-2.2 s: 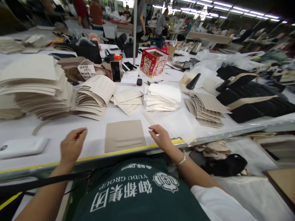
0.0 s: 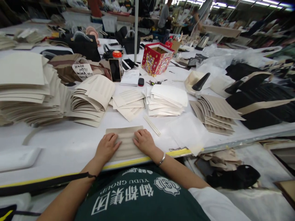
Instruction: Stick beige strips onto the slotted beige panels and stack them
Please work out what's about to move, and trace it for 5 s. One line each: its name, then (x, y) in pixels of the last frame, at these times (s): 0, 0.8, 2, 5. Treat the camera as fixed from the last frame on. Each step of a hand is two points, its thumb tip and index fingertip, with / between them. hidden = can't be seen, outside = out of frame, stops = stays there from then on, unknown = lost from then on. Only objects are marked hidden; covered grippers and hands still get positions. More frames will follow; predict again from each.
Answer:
left hand: (121, 141)/(119, 136) (125, 135)/(126, 131) (116, 136)/(117, 130) unknown
right hand: (133, 139)/(134, 136) (129, 133)/(127, 131) (144, 134)/(139, 130) unknown

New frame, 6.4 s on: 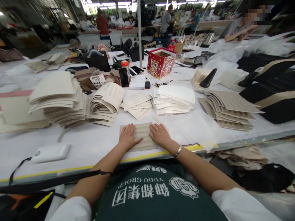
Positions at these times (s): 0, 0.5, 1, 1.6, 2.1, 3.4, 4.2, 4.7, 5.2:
flat cream creasing stick: (158, 120) (158, 120) (158, 115) (151, 109) (145, 135) (124, 159) (142, 131) (135, 128) (123, 127)
left hand: (140, 138)/(134, 126) (136, 134)/(131, 124) (137, 143)/(132, 129) (137, 143)/(131, 128) (136, 140)/(130, 128) (127, 136)/(128, 128) (135, 145)/(131, 132) stops
right hand: (150, 134)/(149, 127) (149, 129)/(149, 124) (162, 122)/(162, 119) (155, 117)/(155, 116) (159, 139)/(158, 141) (146, 146)/(146, 149) (148, 130)/(147, 131) (149, 132)/(149, 135) (142, 128)/(143, 130)

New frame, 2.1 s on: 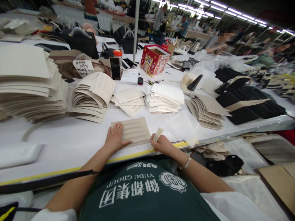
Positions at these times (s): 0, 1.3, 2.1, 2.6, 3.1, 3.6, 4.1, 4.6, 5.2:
beige ribbed panel: (132, 133) (132, 134) (127, 137) (128, 137) (129, 137) (130, 135) (130, 136) (130, 137) (130, 139)
flat cream creasing stick: (158, 135) (145, 167) (160, 131) (146, 127) (132, 126) (125, 131) (114, 133) (108, 130) (103, 137)
left hand: (128, 138)/(122, 125) (120, 134)/(120, 125) (128, 143)/(124, 129) (128, 144)/(123, 128) stops
right hand: (153, 138)/(152, 140) (141, 144)/(140, 147) (142, 128)/(141, 129) (144, 131)/(143, 133) (136, 126)/(137, 128) (135, 129)/(135, 131) (129, 127)/(129, 129) (124, 122)/(123, 125) (124, 127)/(124, 128)

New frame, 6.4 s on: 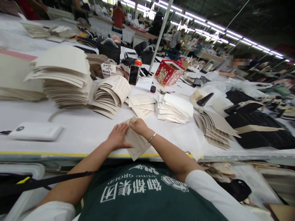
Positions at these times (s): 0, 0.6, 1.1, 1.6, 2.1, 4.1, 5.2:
beige ribbed panel: (135, 139) (134, 135) (134, 136) (135, 136) (135, 135) hidden (148, 130)
flat cream creasing stick: (133, 120) (131, 124) (132, 123) (140, 129) (144, 135) (131, 132) (163, 128)
left hand: (132, 148)/(128, 126) (131, 139)/(125, 123) (128, 139)/(125, 124) (128, 143)/(125, 126) (128, 142)/(125, 125) unknown
right hand: (131, 125)/(131, 126) (129, 126)/(130, 125) (129, 125)/(131, 126) (134, 131)/(134, 132) (140, 138)/(139, 140) (128, 136)/(126, 137) (159, 135)/(161, 137)

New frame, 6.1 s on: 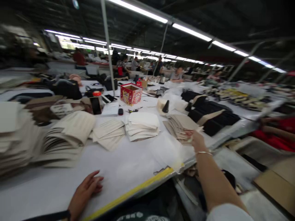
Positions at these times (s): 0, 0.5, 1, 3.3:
flat cream creasing stick: (197, 131) (145, 149) (149, 152) (149, 152)
cream slotted panel: (77, 126) (77, 126) (83, 125) (111, 182)
left hand: (98, 179)/(100, 173) (102, 139)/(100, 132) (97, 133)/(98, 133) outside
right hand: (192, 131)/(191, 132) (150, 154)/(150, 148) (123, 164)/(122, 157) unknown

